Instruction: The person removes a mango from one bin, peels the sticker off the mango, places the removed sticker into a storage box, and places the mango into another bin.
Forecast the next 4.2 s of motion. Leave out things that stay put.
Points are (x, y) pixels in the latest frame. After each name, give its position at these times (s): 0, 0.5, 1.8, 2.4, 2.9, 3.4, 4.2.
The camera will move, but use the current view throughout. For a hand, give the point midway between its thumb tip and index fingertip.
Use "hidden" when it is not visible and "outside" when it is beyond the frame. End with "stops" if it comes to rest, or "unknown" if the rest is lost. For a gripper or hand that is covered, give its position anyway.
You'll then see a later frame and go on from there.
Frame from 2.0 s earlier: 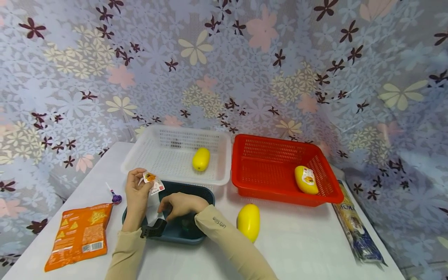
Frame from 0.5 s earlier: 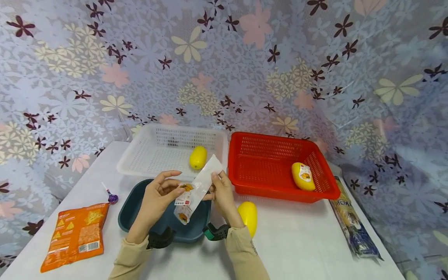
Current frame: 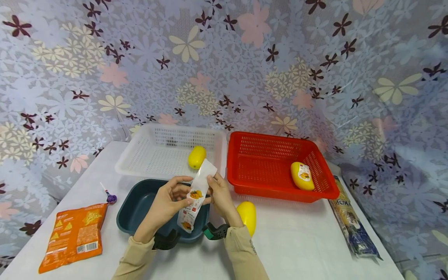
white sticker backing strip: (197, 194) (197, 193) (200, 187) (187, 190) (181, 199) (183, 197) (195, 211)
white and orange fruit sticker: (195, 199) (195, 198) (193, 199) (186, 195) (180, 192) (181, 187) hidden
left hand: (199, 190) (201, 191) (197, 184) (189, 179) (180, 175) (183, 183) (189, 192)
right hand: (211, 174) (211, 174) (213, 174) (199, 186) (191, 197) (209, 183) (254, 183)

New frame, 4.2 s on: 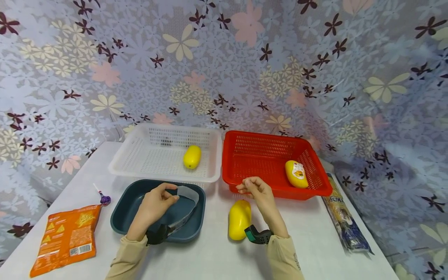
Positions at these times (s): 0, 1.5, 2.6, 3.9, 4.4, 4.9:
yellow mango: (239, 219) (235, 219) (233, 220) (207, 156) (199, 157) (194, 160)
white sticker backing strip: (190, 210) (178, 209) stops
left hand: (184, 191) (183, 176) unknown
right hand: (249, 181) (235, 207) (231, 207) (211, 144) (205, 145) (199, 151)

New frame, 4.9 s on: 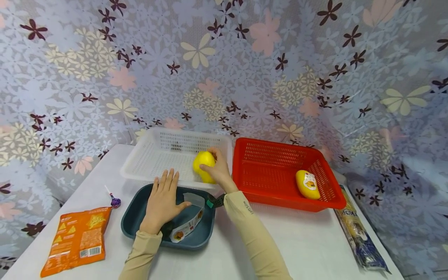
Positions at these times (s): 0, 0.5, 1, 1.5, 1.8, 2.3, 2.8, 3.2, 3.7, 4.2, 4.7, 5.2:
yellow mango: (205, 166) (183, 165) (177, 152) stops
left hand: (190, 187) (190, 186) (190, 186) (189, 184) (195, 184) (207, 191) (220, 200) (225, 202) (235, 198) (272, 173) (292, 151) (299, 150)
right hand: (210, 157) (208, 156) (221, 160) (256, 176) (276, 188) (295, 193) (294, 196) (289, 196) stops

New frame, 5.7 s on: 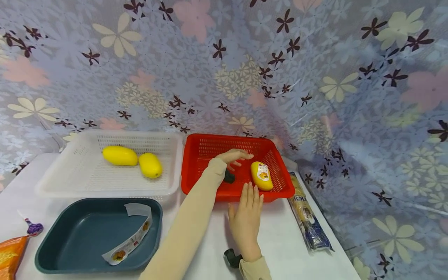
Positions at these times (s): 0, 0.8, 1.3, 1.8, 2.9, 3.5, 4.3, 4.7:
yellow mango: (262, 176) (265, 180) (266, 178) (250, 159) (214, 192) (199, 230) (201, 238) (200, 239)
white and orange fruit sticker: (263, 173) (265, 182) (269, 182) (252, 160) (216, 197) (201, 233) stops
left hand: (255, 155) (271, 170) (271, 170) (256, 149) (219, 176) (206, 208) (204, 218) (205, 219)
right hand: (243, 194) (243, 195) (243, 194) (242, 194) (237, 188) (211, 221) (206, 230) (206, 230)

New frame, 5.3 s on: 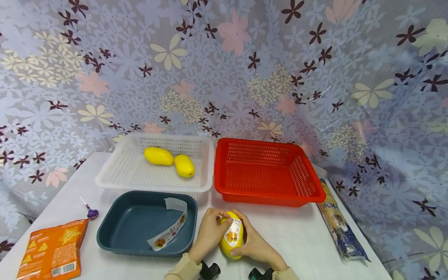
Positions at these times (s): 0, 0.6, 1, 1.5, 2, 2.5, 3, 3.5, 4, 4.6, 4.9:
yellow mango: (232, 235) (232, 236) (232, 234) (232, 235) (230, 237) (228, 238) (220, 236) (217, 229) stops
white sticker backing strip: (175, 226) (175, 226) (175, 226) (175, 226) (175, 226) (175, 226) (175, 226) (175, 226) (175, 226) (173, 228) (166, 202)
white and orange fruit sticker: (234, 232) (234, 236) (235, 236) (234, 235) (197, 219) (153, 200) (149, 194) (154, 195) (155, 195) (149, 190) (142, 183)
right hand: (236, 228) (235, 229) (236, 229) (235, 229) (235, 231) (235, 230) (230, 222) (202, 210) (179, 219) (186, 217) (185, 202)

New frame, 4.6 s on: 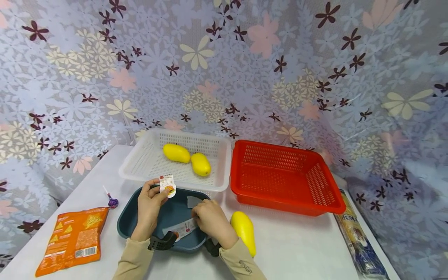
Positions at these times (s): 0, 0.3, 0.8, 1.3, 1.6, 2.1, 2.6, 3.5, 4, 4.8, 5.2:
white sticker backing strip: (188, 225) (183, 198) (222, 190) (224, 192) (224, 192) (220, 194) (214, 186) (200, 200) (190, 199) (179, 210) (185, 225)
white and orange fruit sticker: hidden (180, 199) (224, 179) (227, 180) (227, 180) (223, 179) (215, 172) (202, 186) (198, 189) (178, 211) hidden
white and orange fruit sticker: (167, 185) (162, 179) (202, 197) (216, 211) (218, 212) (214, 210) (211, 204) (198, 207) (180, 218) hidden hidden
left hand: (172, 185) (166, 179) (204, 191) (221, 207) (222, 209) (218, 206) (213, 201) (200, 194) (189, 202) (163, 216) (163, 196)
right hand: (201, 216) (202, 201) (230, 182) (233, 182) (233, 183) (229, 183) (220, 187) (211, 193) (235, 188) (245, 201) (244, 204)

